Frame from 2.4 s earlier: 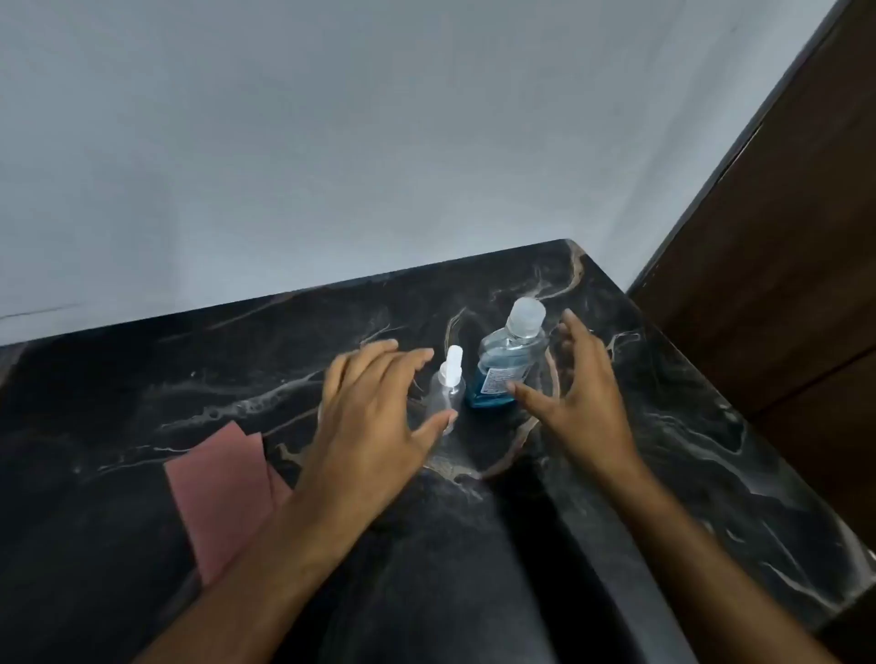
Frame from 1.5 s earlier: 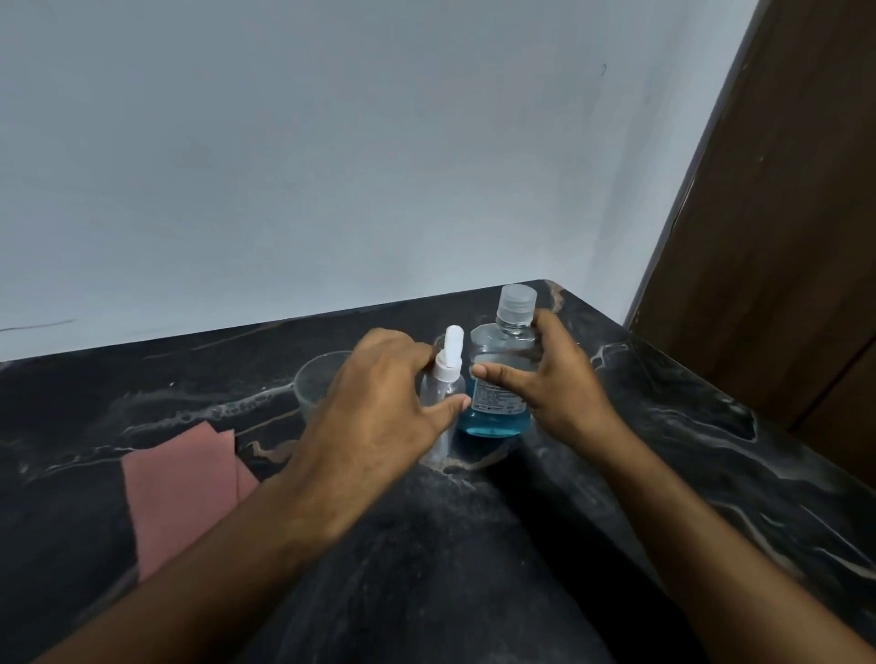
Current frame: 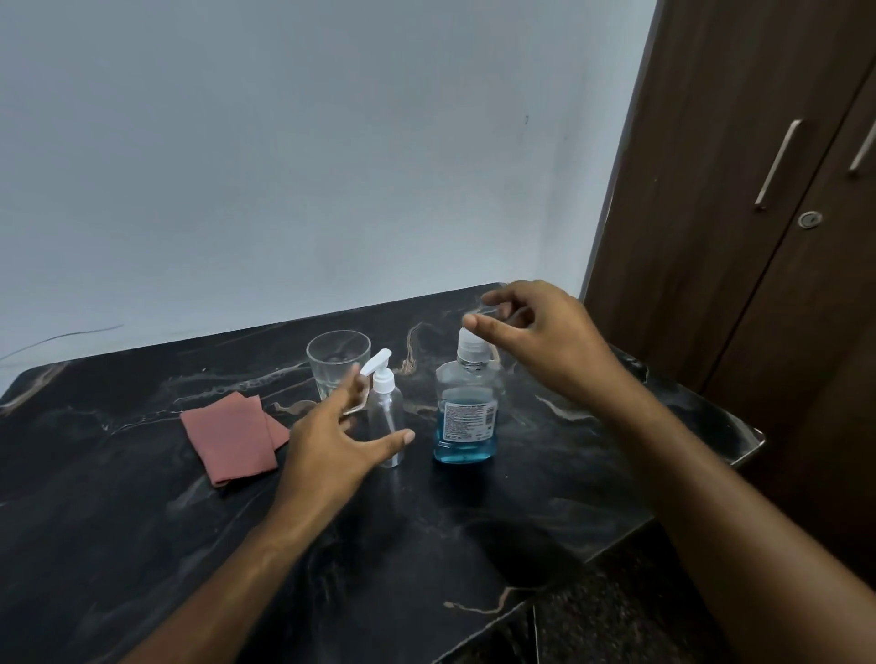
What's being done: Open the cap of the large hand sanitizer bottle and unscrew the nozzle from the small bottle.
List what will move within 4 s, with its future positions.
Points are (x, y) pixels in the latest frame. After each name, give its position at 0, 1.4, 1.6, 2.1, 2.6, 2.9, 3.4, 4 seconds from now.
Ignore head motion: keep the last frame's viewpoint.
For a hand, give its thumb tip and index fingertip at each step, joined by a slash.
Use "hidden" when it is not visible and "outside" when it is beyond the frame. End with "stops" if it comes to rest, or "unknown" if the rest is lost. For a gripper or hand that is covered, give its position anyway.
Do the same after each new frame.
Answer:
large clear bottle of blue sanitizer: (465, 408) (484, 407) (468, 407) stops
translucent white bottle cap: (475, 342) (518, 322) (534, 366) (537, 435) (534, 460) stops
small clear bottle: (387, 427) (387, 427) (387, 427) (387, 427) (396, 440) (384, 442) (317, 505) (294, 500)
white pump nozzle: (381, 371) (381, 371) (381, 371) (381, 371) (382, 371) (384, 369) (366, 367) (354, 369)
left hand: (413, 439)/(357, 363) (460, 423)/(458, 350) (455, 419)/(456, 351) (387, 432)/(375, 403) (417, 432)/(386, 394) (407, 418)/(379, 395) (398, 443)/(376, 431) (383, 439)/(364, 421)
right hand: (466, 314)/(484, 295) (501, 338)/(504, 295) (525, 362)/(527, 348) (528, 429)/(537, 408) (524, 433)/(538, 392) (439, 411)/(444, 403) (338, 388)/(365, 391) (333, 396)/(353, 373)

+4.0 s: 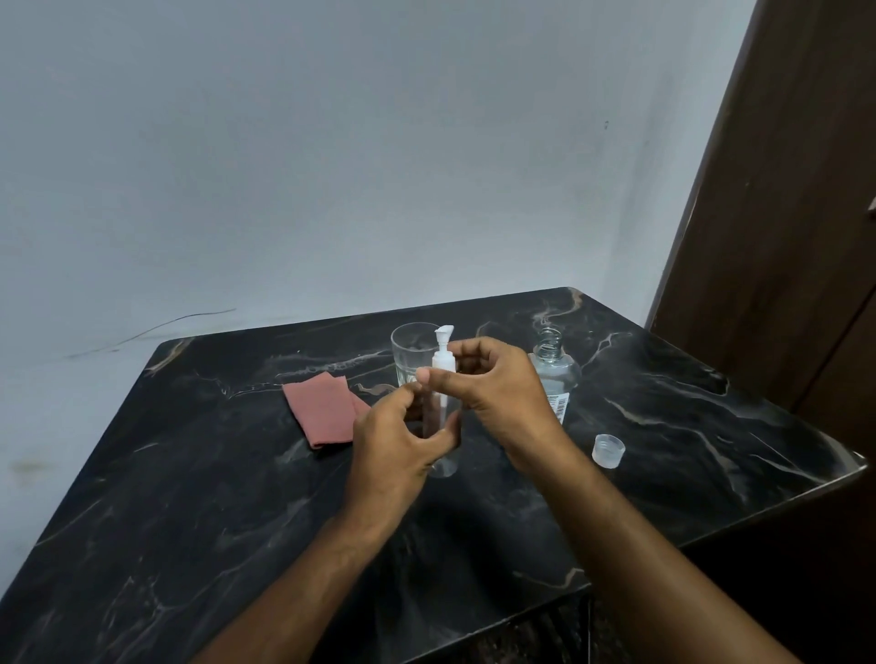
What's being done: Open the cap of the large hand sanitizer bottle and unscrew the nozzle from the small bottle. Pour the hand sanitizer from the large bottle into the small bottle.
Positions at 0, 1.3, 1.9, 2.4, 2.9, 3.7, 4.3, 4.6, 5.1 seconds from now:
large clear bottle of blue sanitizer: (553, 382) (553, 382) (553, 382) (553, 382) (549, 379) (540, 367) stops
small clear bottle: (441, 424) (359, 403) (375, 405) (445, 409) (467, 391) (462, 396) stops
white pump nozzle: (443, 352) (396, 438) (407, 442) (379, 445) stops
left hand: (465, 417)/(448, 400) (384, 400)/(374, 377) (394, 404)/(386, 376) (459, 412)/(452, 380) (487, 406)/(476, 372) (482, 410)/(470, 368) stops
right hand: (424, 374)/(440, 357) (415, 432)/(402, 423) (420, 445)/(405, 430) (537, 377)/(588, 323) (529, 391)/(543, 353) (537, 395)/(537, 346) (541, 395)/(536, 348) stops

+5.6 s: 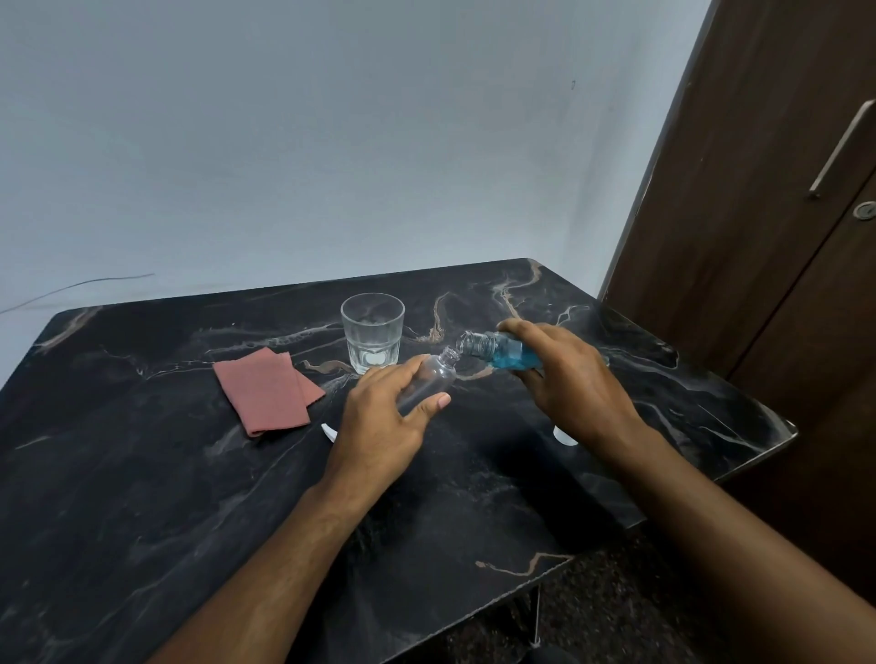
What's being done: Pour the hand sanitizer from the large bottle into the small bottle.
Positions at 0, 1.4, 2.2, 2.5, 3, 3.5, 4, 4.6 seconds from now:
right hand: (513, 372)/(502, 324) (510, 373)/(499, 324) (511, 377)/(500, 327) (513, 372)/(500, 324) (513, 366)/(498, 322) (512, 360)/(494, 317) (510, 356)/(490, 308) (511, 352)/(489, 304)

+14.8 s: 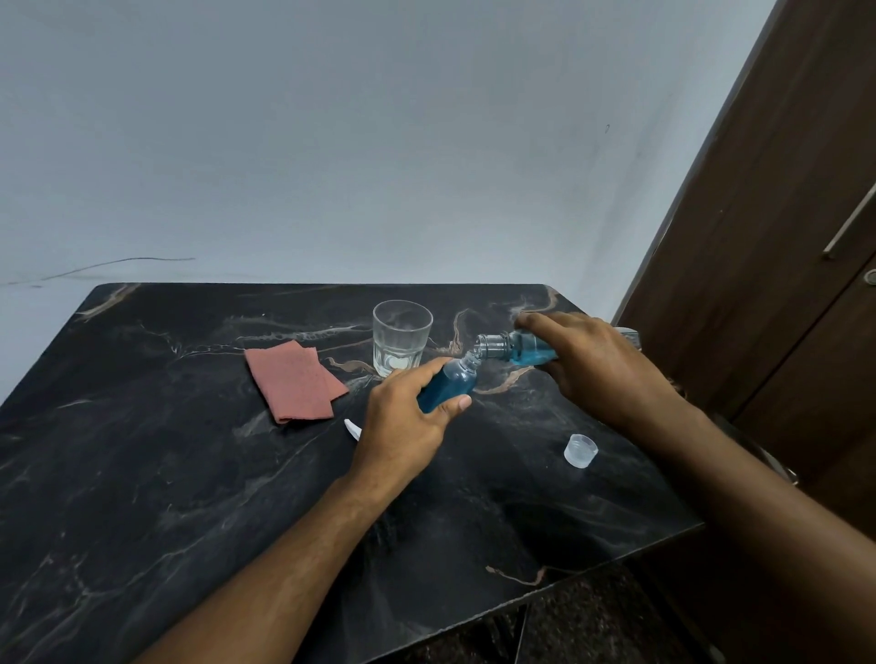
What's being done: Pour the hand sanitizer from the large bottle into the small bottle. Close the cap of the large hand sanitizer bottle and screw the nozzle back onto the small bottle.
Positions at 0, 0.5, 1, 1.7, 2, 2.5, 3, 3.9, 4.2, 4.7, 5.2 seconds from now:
large clear bottle of blue sanitizer: (534, 349) (533, 353) (539, 362) (527, 400) stops
translucent white bottle cap: (580, 450) (580, 450) (580, 450) (580, 450) (580, 450) (583, 449) (604, 339) (553, 335) stops
small clear bottle: (446, 386) (454, 391) (463, 397) (463, 406) (465, 405) (497, 425) stops
left hand: (469, 397)/(456, 351) (475, 400)/(464, 361) (472, 400)/(457, 367) (463, 413)/(453, 376) (465, 419)/(455, 369) (497, 390)/(481, 347) (547, 379)/(527, 342) (544, 377)/(517, 347) (543, 376)/(518, 345) (526, 365)/(510, 317) (383, 377)/(387, 364)
right hand: (543, 360)/(516, 314) (527, 372)/(517, 321) (521, 366)/(541, 324) (518, 410)/(530, 358) (532, 424)/(547, 354) (565, 472)/(574, 436) (589, 354)/(593, 310) (542, 340)/(547, 324) (520, 330)/(571, 327) (536, 323)/(547, 326) (394, 451)/(381, 448)

